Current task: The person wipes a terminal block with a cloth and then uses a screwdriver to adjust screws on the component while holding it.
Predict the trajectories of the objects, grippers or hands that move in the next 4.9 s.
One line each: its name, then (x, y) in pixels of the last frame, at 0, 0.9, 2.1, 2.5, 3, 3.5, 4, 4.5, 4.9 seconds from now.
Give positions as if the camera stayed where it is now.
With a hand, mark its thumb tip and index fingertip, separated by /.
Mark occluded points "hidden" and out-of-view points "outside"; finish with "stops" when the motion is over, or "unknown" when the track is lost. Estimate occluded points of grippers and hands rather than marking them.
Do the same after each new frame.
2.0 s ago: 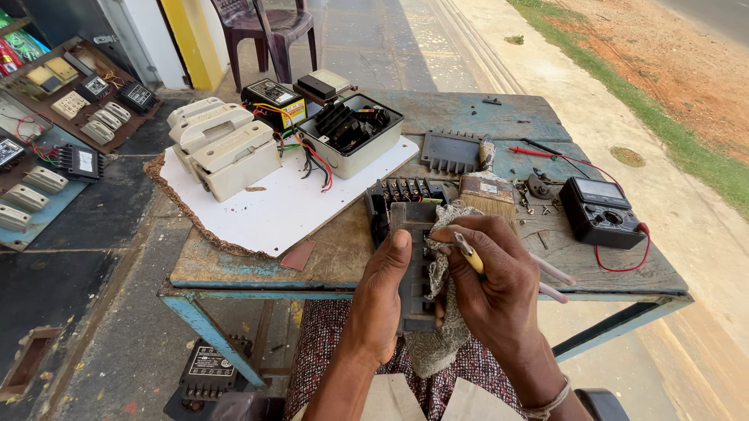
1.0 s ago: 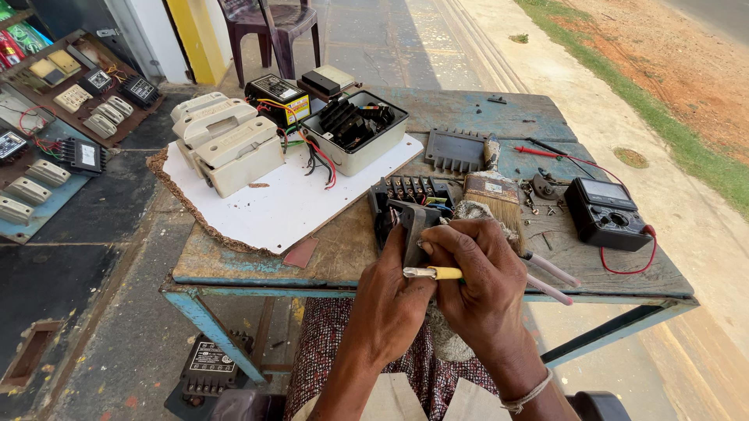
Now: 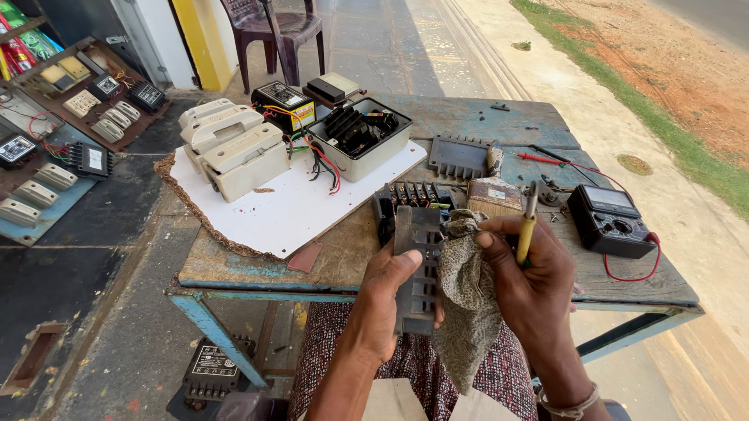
black plastic terminal block cover: (419, 271) (412, 263) (373, 245) (366, 250) (360, 243) (378, 260) (374, 250) (358, 243) (376, 236)
grey woven cloth rag: (466, 298) (443, 299) (406, 265) (437, 304) (406, 323) (416, 309) (410, 304) (399, 279) (413, 282)
screwdriver with yellow shaft and green handle: (525, 240) (500, 260) (413, 310) (534, 254) (424, 306) (458, 274) (437, 264) (417, 318) (416, 358)
left hand: (415, 261)/(429, 242) (395, 241)/(437, 238) (353, 234)/(385, 226) (333, 230)/(371, 214) (361, 230)/(385, 218) (355, 234)/(351, 224) (350, 246)/(349, 220) (333, 247)/(316, 219) (360, 240)/(362, 226)
right hand: (472, 239)/(477, 229) (467, 249)/(471, 239) (415, 316)/(413, 297) (463, 269)/(460, 254) (417, 312)/(406, 288) (425, 274)/(436, 273) (410, 257)/(419, 255) (416, 312)/(410, 277) (409, 336)/(408, 305)

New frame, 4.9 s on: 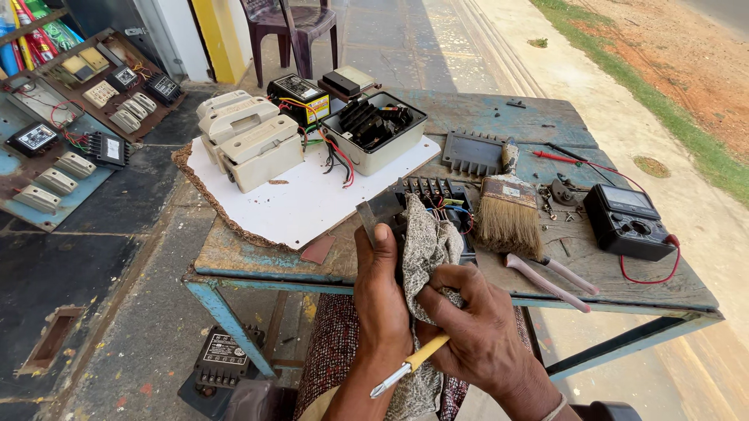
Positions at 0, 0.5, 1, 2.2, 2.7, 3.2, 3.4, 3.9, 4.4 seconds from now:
black plastic terminal block cover: (390, 228) (388, 251) (400, 253) (413, 243) (414, 247) (412, 256) (418, 258) (414, 247) (432, 244)
grey woven cloth rag: (426, 275) (470, 317) (439, 341) (458, 266) (472, 277) (467, 353) (462, 343) (435, 343) (480, 260)
screwdriver with yellow shaft and green handle: (428, 350) (571, 272) (455, 296) (437, 348) (425, 347) (479, 304) (481, 288) (446, 305) (445, 318)
left hand: (375, 231)/(376, 219) (343, 218)/(395, 226) (370, 220)/(403, 210) (392, 226)/(407, 211) (382, 234)/(409, 233) (355, 228)/(420, 223) (369, 228)/(397, 217) (379, 231)/(388, 224) (397, 236)/(441, 243)
right hand: (422, 328)/(421, 297) (507, 267)/(499, 259) (448, 303)/(418, 274) (439, 319)/(421, 285) (431, 330)/(417, 300) (466, 280)/(460, 262) (452, 281)/(447, 260) (462, 308)/(435, 275) (446, 309)/(430, 283)

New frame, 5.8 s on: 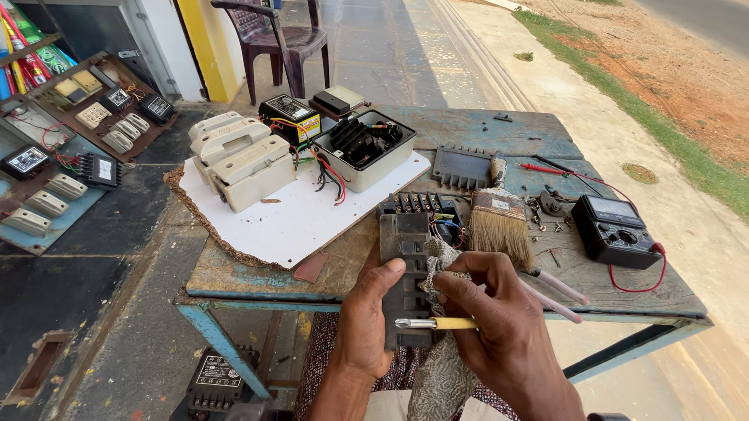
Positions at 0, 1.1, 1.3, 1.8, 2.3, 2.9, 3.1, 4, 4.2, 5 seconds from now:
black plastic terminal block cover: (408, 278) (384, 251) (383, 251) (397, 243) (413, 258) (422, 251) (409, 244) (378, 248) (386, 268) (391, 269)
grey woven cloth rag: (445, 351) (441, 326) (434, 335) (441, 290) (450, 340) (435, 357) (416, 352) (409, 335) (437, 345) (409, 340)
screwdriver with yellow shaft and green handle: (456, 324) (472, 294) (463, 303) (450, 298) (457, 310) (449, 305) (450, 309) (454, 330) (507, 278) (450, 337)
left hand: (392, 267)/(415, 250) (404, 271)/(374, 211) (401, 274)/(368, 209) (405, 282)/(367, 209) (416, 299)/(387, 224) (430, 294)/(402, 219) (421, 290)/(390, 215) (396, 268)/(366, 215) (379, 266)/(381, 222) (375, 248)/(377, 210)
right hand: (454, 313)/(438, 275) (488, 305)/(486, 289) (473, 316)/(476, 296) (460, 322)/(474, 317) (467, 327)/(489, 341) (459, 342)/(472, 341) (443, 356)/(446, 346) (417, 326)/(427, 307) (471, 295)/(478, 287) (438, 333)/(420, 302)

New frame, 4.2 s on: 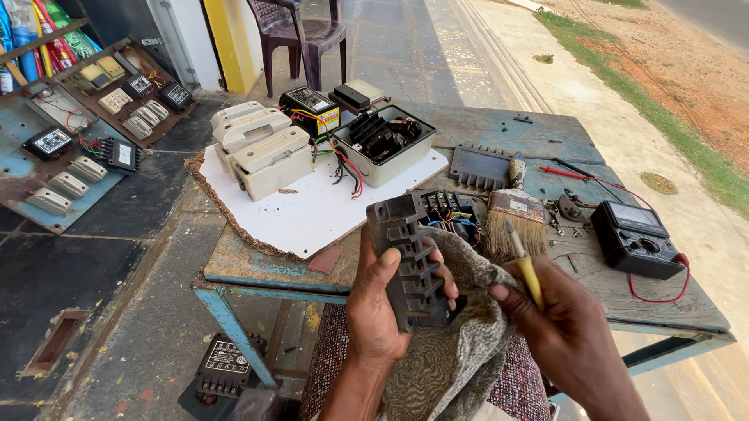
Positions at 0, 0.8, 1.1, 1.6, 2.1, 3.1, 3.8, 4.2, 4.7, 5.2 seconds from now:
black plastic terminal block cover: (408, 262) (413, 263) (414, 263) (411, 257) (428, 255) (406, 245) (420, 246) (429, 256) (415, 246) (403, 225)
grey woven cloth rag: (454, 341) (429, 335) (434, 343) (435, 356) (442, 351) (432, 328) (438, 286) (441, 296) (436, 284) (436, 287)
screwdriver with yellow shaft and green handle: (530, 278) (471, 334) (494, 306) (483, 305) (504, 305) (474, 316) hidden hidden hidden hidden
left hand: (402, 259)/(404, 215) (399, 241)/(400, 203) (398, 245)/(388, 201) (417, 277)/(396, 206) (444, 294)/(439, 223) (419, 298)/(416, 215) (417, 297)/(407, 206) (420, 306)/(422, 217) (424, 288)/(408, 205) (419, 269)/(394, 192)
right hand: (491, 294)/(498, 286) (458, 330)/(442, 298) (463, 303)/(470, 295) (447, 307)/(446, 294) (456, 297)/(469, 289) (482, 337)/(473, 301) (453, 321)/(431, 284) (467, 340)/(440, 309) (451, 317)/(435, 284) (461, 318)/(437, 262)

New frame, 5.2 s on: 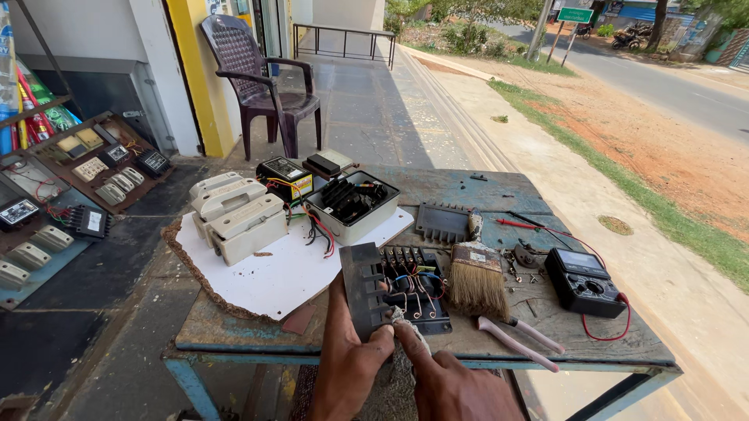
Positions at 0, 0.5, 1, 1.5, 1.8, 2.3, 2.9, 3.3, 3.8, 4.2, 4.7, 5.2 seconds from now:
black plastic terminal block cover: (366, 292) (397, 328) (386, 330) (375, 322) (368, 320) (373, 323) (378, 323) (380, 322) (396, 329) (382, 321) (412, 360) (400, 328)
grey woven cloth rag: (400, 351) outside outside outside (396, 415) (418, 387) (406, 396) (411, 386) (415, 418) (395, 403) outside (403, 414)
screwdriver with yellow shaft and green handle: hidden (587, 414) outside outside (408, 355) (449, 340) (435, 366) (451, 338) outside outside (565, 399) outside
left hand: (382, 334)/(358, 262) (389, 324)/(404, 297) (385, 326)/(383, 282) (379, 310)/(369, 279) (362, 309)/(361, 276) (370, 325)/(365, 269) (385, 355)/(368, 273) (387, 355)/(372, 274) (392, 374)/(385, 279) (388, 355)/(362, 274) (382, 405)/(415, 308) (402, 358)/(384, 280)
right hand: (427, 381)/(402, 325) (446, 405)/(405, 370) (427, 411)/(397, 365) (421, 402)/(406, 347) (407, 372)/(411, 335) (438, 344)/(433, 357) (410, 361)/(409, 339) (430, 347)/(426, 330) (438, 393)/(426, 371) (413, 378)/(415, 354) (432, 419)/(439, 415) (431, 387)/(434, 371)

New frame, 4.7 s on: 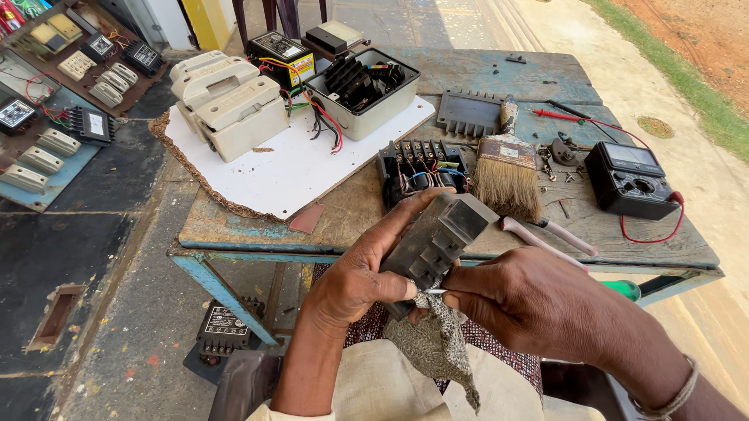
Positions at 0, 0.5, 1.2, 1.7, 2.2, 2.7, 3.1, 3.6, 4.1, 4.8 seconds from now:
black plastic terminal block cover: (433, 248) (419, 215) (397, 210) (404, 209) (404, 214) (404, 205) (405, 208) (434, 215) (445, 229) (441, 248)
grey woven cloth rag: (435, 341) (421, 301) (433, 286) (430, 293) (464, 266) (422, 286) (440, 271) (437, 305) (434, 325) (426, 328)
screwdriver with yellow shaft and green handle: (616, 290) (597, 363) (465, 246) (473, 246) (531, 233) (463, 258) (466, 221) (673, 268) (672, 296) (646, 284)
left hand: (399, 294)/(438, 192) (421, 247)/(401, 161) (404, 244)/(377, 156) (415, 253)/(376, 151) (393, 241)/(388, 148) (422, 239)/(382, 143) (411, 229)/(392, 154) (429, 256)/(422, 162) (434, 275)/(445, 181) (439, 282)/(447, 194)
right hand: (453, 307)/(460, 303) (453, 275)/(456, 260) (452, 253)/(460, 265) (434, 237)/(438, 239) (481, 219)/(490, 210) (443, 249)/(440, 217) (476, 239)/(466, 219) (491, 264)/(492, 261) (485, 280)/(493, 285) (474, 291)/(471, 285)

